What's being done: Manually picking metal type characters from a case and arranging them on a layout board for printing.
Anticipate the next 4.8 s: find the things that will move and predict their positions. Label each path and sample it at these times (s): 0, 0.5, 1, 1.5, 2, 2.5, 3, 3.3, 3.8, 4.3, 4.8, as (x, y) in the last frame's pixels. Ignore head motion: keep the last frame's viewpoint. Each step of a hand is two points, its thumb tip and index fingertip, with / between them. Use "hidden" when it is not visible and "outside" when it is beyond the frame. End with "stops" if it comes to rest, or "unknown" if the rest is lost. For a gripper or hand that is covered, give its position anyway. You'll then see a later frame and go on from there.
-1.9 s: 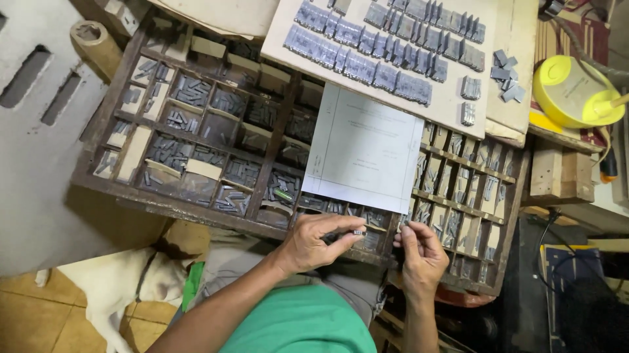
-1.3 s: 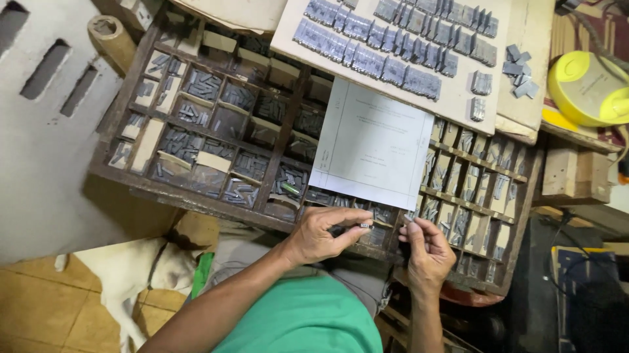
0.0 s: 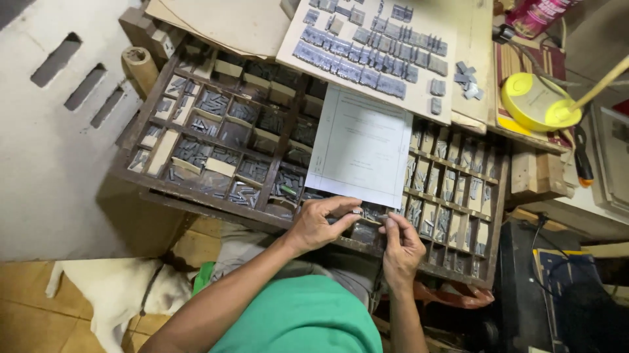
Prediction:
small stack of metal type: (358, 211) (360, 215) (360, 214) (358, 209) (361, 210) (359, 225) (352, 228) (351, 225) (353, 228) (355, 228) (356, 236)
single metal type piece: (383, 217) (381, 219) (384, 219) (384, 218) (382, 217) (382, 232) (362, 226) (358, 220) hidden hidden hidden
left hand: (358, 218)/(360, 202) (359, 221)/(362, 205) (361, 221)/(364, 204) (358, 217)/(360, 198) (361, 216)/(364, 203) (361, 232)/(363, 216) (355, 235)/(357, 218) (354, 232)/(355, 215) (352, 234)/(356, 217) (350, 231)/(356, 215) (353, 240)/(358, 222)
right hand: (391, 222)/(390, 212) (387, 224)/(387, 214) (388, 226)/(387, 216) (390, 223)/(389, 215) (390, 222)/(389, 216) (389, 240)/(388, 231) (366, 234)/(365, 225) (356, 239)/(359, 225) (374, 237)/(373, 228) (359, 235)/(360, 224) (363, 241)/(366, 231)

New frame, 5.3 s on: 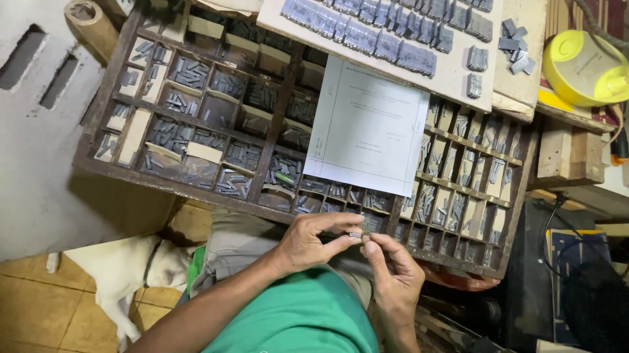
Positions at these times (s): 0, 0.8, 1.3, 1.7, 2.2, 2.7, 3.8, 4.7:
small stack of metal type: (355, 235) (355, 236) (355, 236) (354, 236) (353, 236) (354, 237) hidden (370, 222)
left hand: (356, 240)/(361, 217) (355, 242)/(360, 218) (354, 241)/(360, 219) (353, 241)/(359, 219) (354, 242)/(358, 220) (354, 242)/(358, 221) (360, 240)/(372, 225) (372, 225)/(376, 208)
right hand: (368, 245)/(370, 234) (363, 245)/(360, 238) (361, 243)/(360, 233) (361, 242)/(360, 234) (360, 242)/(359, 231) (361, 243)/(359, 232) (364, 241)/(367, 240) (385, 234)/(381, 224)

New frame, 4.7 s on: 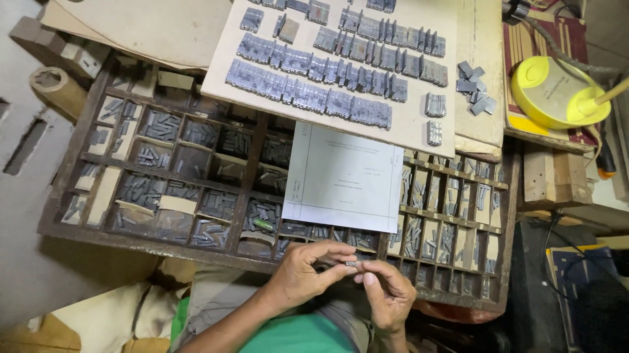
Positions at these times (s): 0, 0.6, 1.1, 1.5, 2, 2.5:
left hand: (352, 269)/(355, 250) (348, 268)/(351, 249) (349, 268)/(350, 251) (350, 272)/(351, 251) (345, 276)/(355, 271) (329, 269)/(333, 242)

